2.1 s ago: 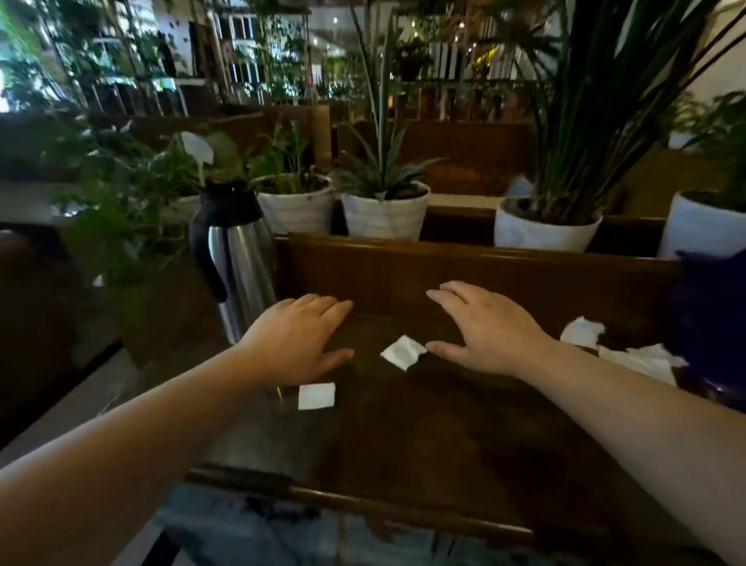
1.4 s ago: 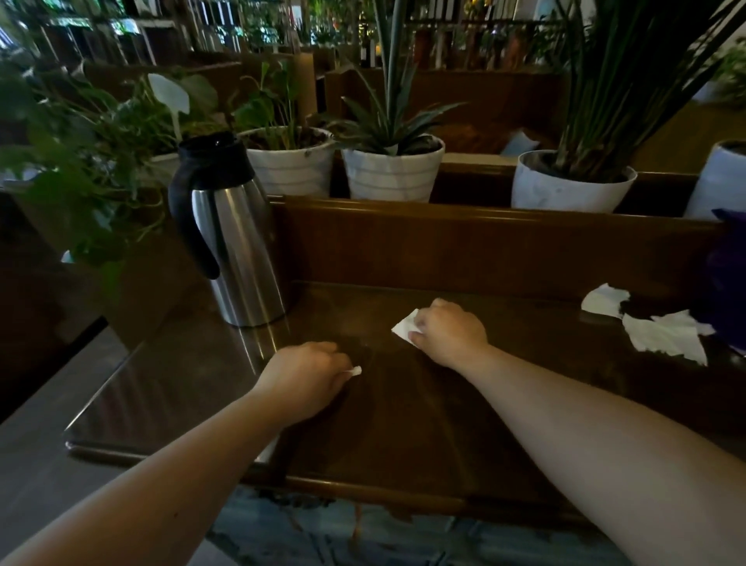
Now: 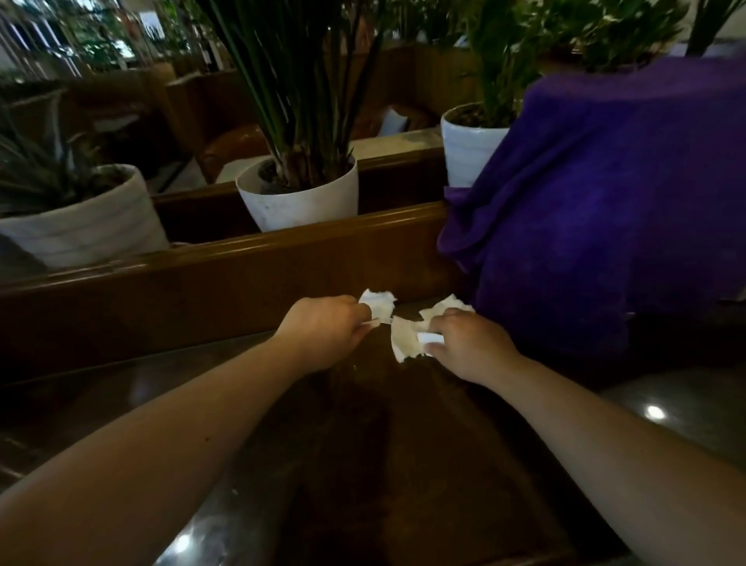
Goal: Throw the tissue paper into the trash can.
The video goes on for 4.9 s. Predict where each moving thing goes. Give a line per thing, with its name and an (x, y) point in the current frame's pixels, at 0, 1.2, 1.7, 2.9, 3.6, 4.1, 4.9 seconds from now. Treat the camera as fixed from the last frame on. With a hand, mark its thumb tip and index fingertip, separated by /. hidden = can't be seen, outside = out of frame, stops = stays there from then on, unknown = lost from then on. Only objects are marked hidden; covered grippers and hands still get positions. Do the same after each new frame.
small folded white tissue: (371, 323) (353, 330) (389, 396) outside hidden hidden hidden
folded white tissue: (430, 340) (429, 319) (507, 408) outside outside hidden hidden
small torn white tissue: (378, 305) (364, 317) (418, 372) outside outside hidden hidden
large torn white tissue: (420, 330) (414, 318) (473, 390) outside outside hidden hidden
left hand: (374, 319)/(369, 317) (361, 329)/(361, 322) (413, 391)/(421, 371) outside outside outside unknown
right hand: (424, 340)/(424, 328) (429, 319)/(432, 312) (491, 407)/(493, 396) outside outside outside unknown

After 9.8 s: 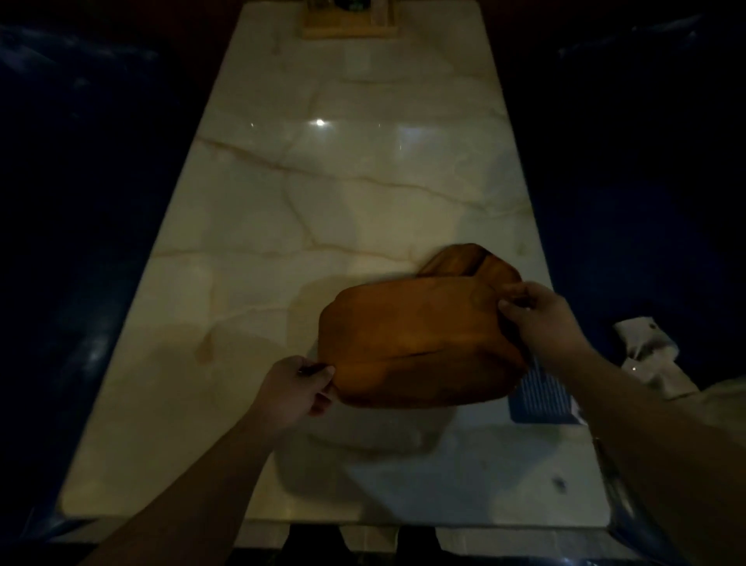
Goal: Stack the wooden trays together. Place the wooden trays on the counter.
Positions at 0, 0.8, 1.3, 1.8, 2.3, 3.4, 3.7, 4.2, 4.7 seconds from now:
plain wooden tray: (420, 342) (450, 319) (448, 315) (430, 325) (430, 336) (26, 329) hidden hidden hidden
dark-striped wooden tray: (469, 268) (469, 268) (455, 318) (436, 329) (436, 341) outside hidden hidden hidden
left hand: (330, 366)/(327, 384) (422, 387)/(429, 404) (402, 367)/(407, 382) (348, 327)/(345, 342) (351, 328)/(345, 345) outside unknown
right hand: (500, 300)/(497, 292) (471, 244)/(465, 238) (462, 243)/(460, 236) (494, 277)/(490, 280) (502, 298)/(508, 289) (265, 162)/(263, 208) unknown

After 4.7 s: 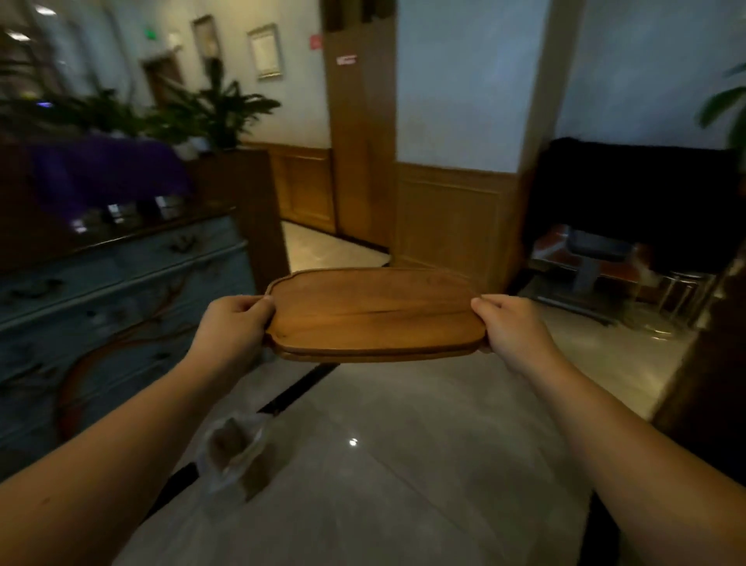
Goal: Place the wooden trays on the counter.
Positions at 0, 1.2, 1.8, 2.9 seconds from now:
plain wooden tray: (375, 312) outside outside outside
dark-striped wooden tray: (375, 322) outside outside outside
left hand: (271, 295)/(289, 314) outside outside outside
right hand: (473, 296)/(465, 325) (21, 258)/(22, 279) outside outside

